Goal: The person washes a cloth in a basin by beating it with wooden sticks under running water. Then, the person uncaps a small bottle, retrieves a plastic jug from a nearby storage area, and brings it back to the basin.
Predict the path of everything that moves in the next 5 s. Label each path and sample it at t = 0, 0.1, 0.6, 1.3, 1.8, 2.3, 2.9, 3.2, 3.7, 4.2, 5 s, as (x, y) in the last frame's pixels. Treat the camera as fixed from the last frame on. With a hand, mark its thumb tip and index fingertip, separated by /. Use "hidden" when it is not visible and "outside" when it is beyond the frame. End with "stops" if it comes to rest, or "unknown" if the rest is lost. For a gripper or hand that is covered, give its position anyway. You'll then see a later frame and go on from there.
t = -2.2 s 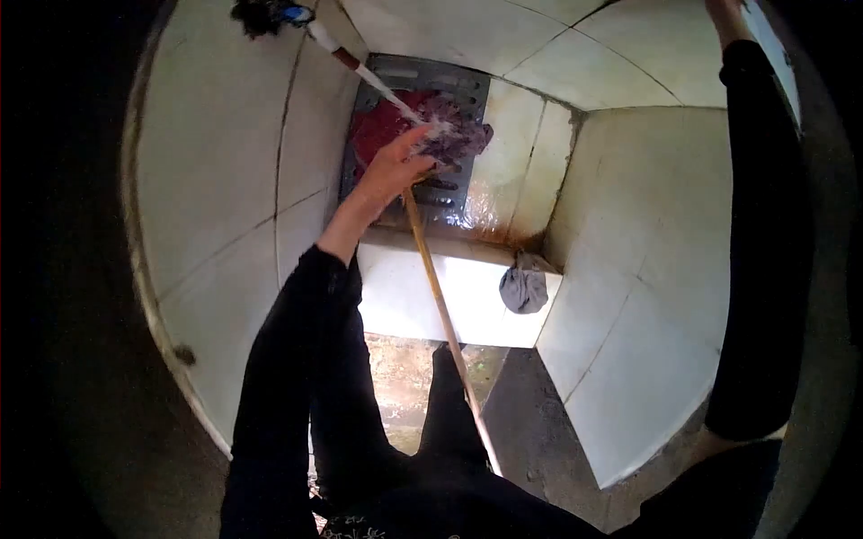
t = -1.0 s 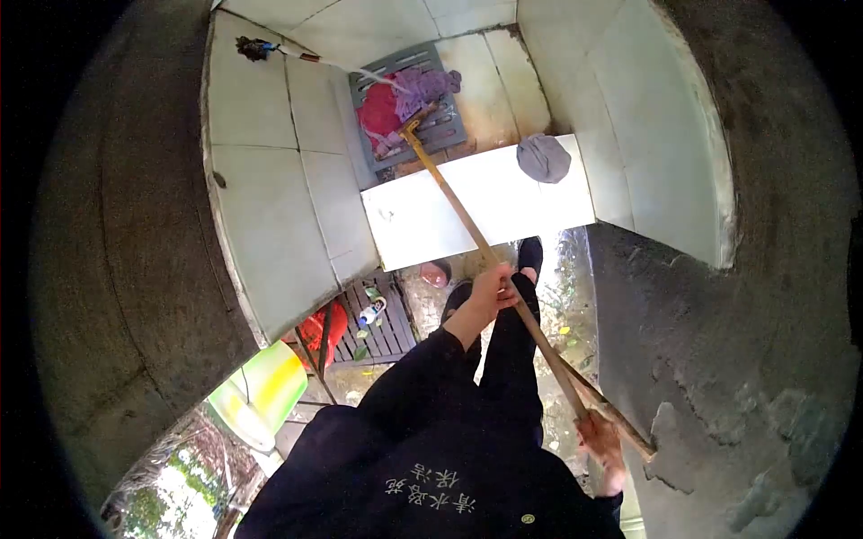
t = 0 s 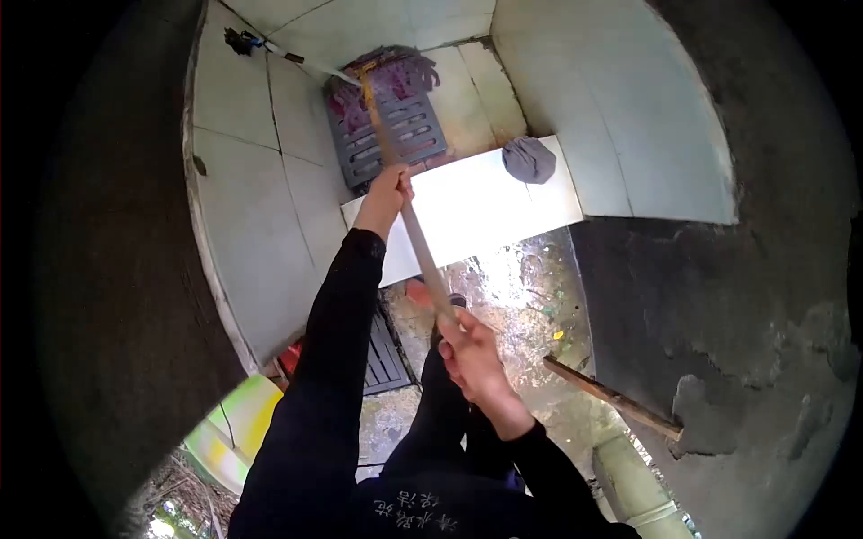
wooden-handled mop with red and purple rags: (409, 216) (397, 194) (430, 261) (420, 246) (389, 194) (421, 249) (424, 236) (433, 264) (391, 197) (435, 274) (438, 261)
left hand: (408, 173)/(411, 175) (417, 209)/(418, 214) (481, 348)/(475, 357) (466, 327)/(462, 341) (405, 211)/(405, 220) (468, 318)/(458, 330) (451, 288)/(446, 291) (482, 358)/(474, 375) (405, 185)/(408, 191) (493, 381)/(484, 393) (488, 358)/(483, 373)
right hand: (445, 326)/(443, 330) (467, 381)/(462, 380) (520, 497)/(518, 496) (514, 477)/(513, 470) (437, 369)/(435, 370) (524, 491)/(535, 489) (490, 465)/(486, 470) (518, 502)/(520, 510) (441, 322)/(429, 334) (530, 509)/(525, 518) (525, 503)/(524, 514)

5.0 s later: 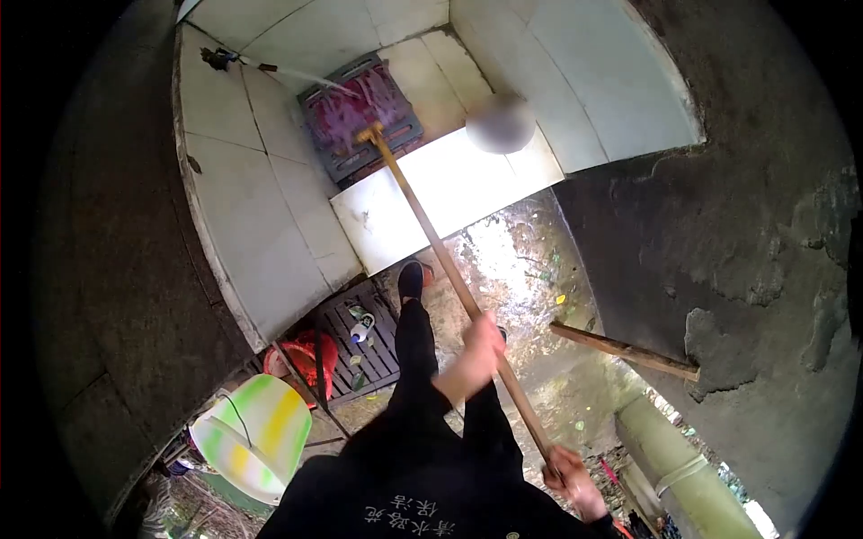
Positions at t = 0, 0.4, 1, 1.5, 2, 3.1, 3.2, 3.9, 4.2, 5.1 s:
wooden-handled mop with red and purple rags: (427, 228) (390, 173) (425, 228) (538, 332) (552, 408) (493, 354) (498, 362) (516, 383) (495, 376) (507, 394)
left hand: (489, 307)/(486, 323) (425, 204)/(424, 212) (462, 287)/(455, 296) (587, 382)/(567, 400) (572, 431)/(563, 440) (515, 426)/(511, 432) (515, 418)/(512, 424) (525, 418)/(519, 428) (505, 417)/(505, 426) (511, 407)/(508, 417)
right hand: (549, 451)/(551, 463) (457, 343)/(452, 348) (512, 505)/(515, 489) (613, 500)/(619, 496) outside (525, 528)/(526, 525) (529, 529)/(530, 526) (529, 528)/(530, 527) (524, 533)/(524, 531) (540, 525)/(542, 527)

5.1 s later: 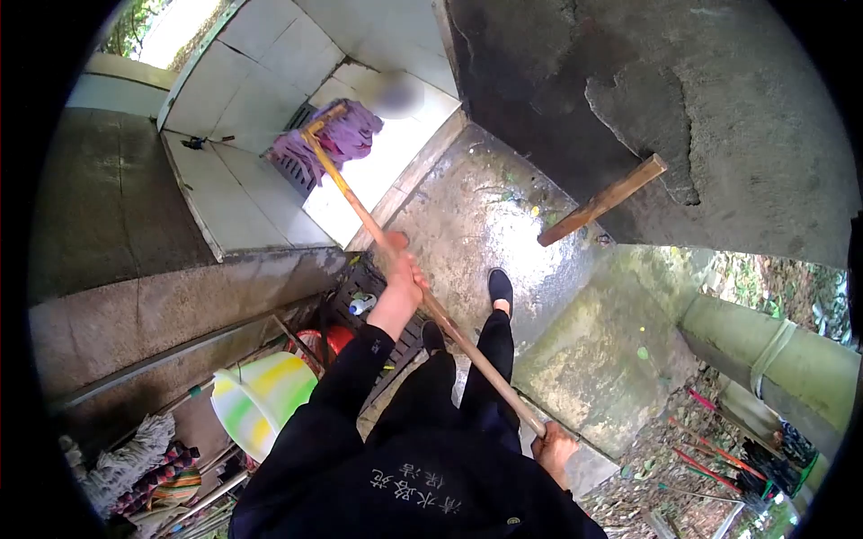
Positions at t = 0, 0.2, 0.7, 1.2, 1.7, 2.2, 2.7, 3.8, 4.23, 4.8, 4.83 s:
wooden-handled mop with red and purple rags: (367, 221) (365, 198) (411, 234) (386, 216) (252, 224) (370, 245) (365, 215) (418, 217) (418, 209) stops
left hand: (409, 255)/(408, 265) (407, 228)/(403, 239) (453, 270)/(452, 279) (434, 254)/(429, 264) (335, 186)/(343, 217) (425, 265)/(427, 276) (430, 272)/(431, 284) (476, 252)/(477, 262) stops
right hand: (544, 435)/(546, 437) (543, 416)/(547, 419) (555, 445)/(562, 447) (559, 448)/(561, 450) outside (530, 461)/(545, 454) (540, 448)/(546, 447) (601, 410)/(608, 410) (605, 404)/(615, 405) (603, 414)/(606, 411) (604, 413)/(608, 411)

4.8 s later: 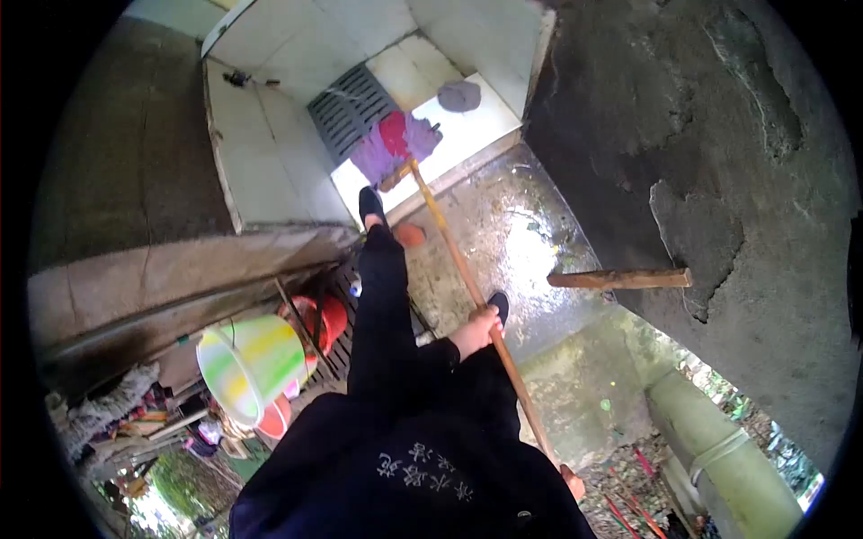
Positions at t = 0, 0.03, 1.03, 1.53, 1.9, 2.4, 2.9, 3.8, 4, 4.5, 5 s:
wooden-handled mop with red and purple rags: (450, 243) (449, 241) (413, 231) (220, 342) (260, 250) (301, 183) (239, 187) (267, 187) (260, 187) (283, 181) (276, 183)
short wooden beating stick: (620, 280) (620, 280) (620, 280) (620, 280) (620, 280) (617, 281) (535, 310) (419, 201) (400, 124) (420, 213) (464, 129)
left hand: (497, 306)/(494, 313) (495, 306)/(493, 314) (509, 311)/(505, 324) (318, 225)/(317, 230) unknown
right hand: (555, 476)/(558, 473) (556, 476)/(559, 474) (608, 523)/(607, 527) unknown

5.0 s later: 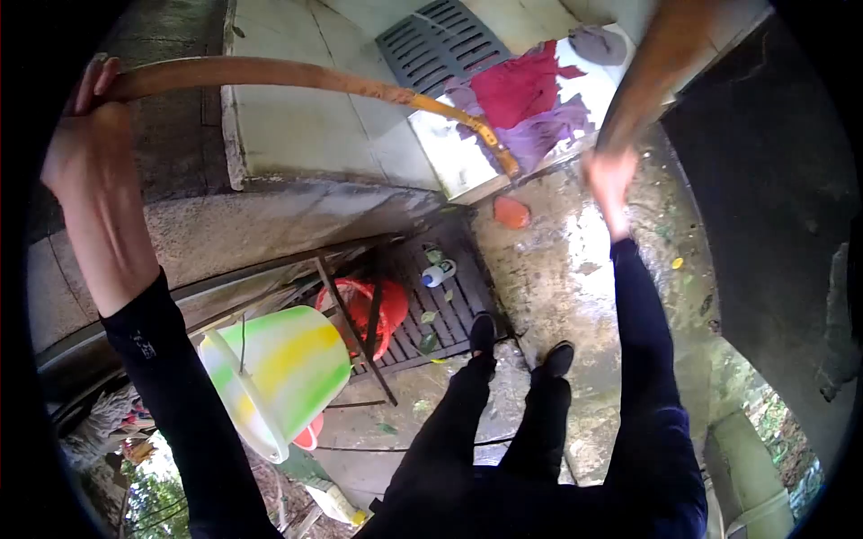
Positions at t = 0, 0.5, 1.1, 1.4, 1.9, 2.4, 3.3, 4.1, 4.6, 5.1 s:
wooden-handled mop with red and purple rags: (330, 80) (311, 79) (324, 75) (341, 84) (338, 82) (378, 93) hidden (115, 397) hidden (187, 17)
short wooden beating stick: (647, 81) (693, 13) (639, 107) (715, 88) (731, 51) (576, 198) (599, 272) (639, 446) (680, 332) (667, 55)
right hand: (591, 142)/(602, 139) outside (632, 173)/(641, 166) (611, 128)/(625, 118) (687, 77)/(693, 75) (577, 272)/(583, 276) (588, 404)/(591, 409) (599, 522)/(603, 523) unknown

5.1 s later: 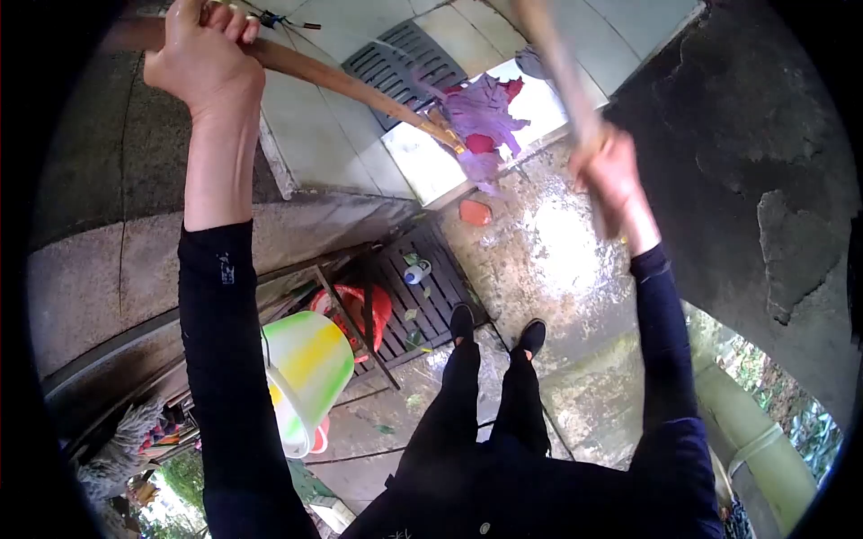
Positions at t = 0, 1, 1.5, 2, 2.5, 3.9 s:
wooden-handled mop with red and purple rags: (344, 85) (346, 104) (340, 112) (388, 123) (378, 112) (442, 148)
short wooden beating stick: (577, 101) (573, 99) (571, 98) (524, 181) hidden (609, 246)
left hand: outside/(201, 10) (151, 58)/(171, 36) (148, 78)/(167, 62) (205, 39)/(192, 64) (167, 51)/(181, 23) outside/(260, 30)
right hand: (576, 154)/(579, 152) outside (575, 144)/(576, 136) (536, 258)/(541, 257) (594, 23)/(599, 24) (677, 329)/(678, 316)

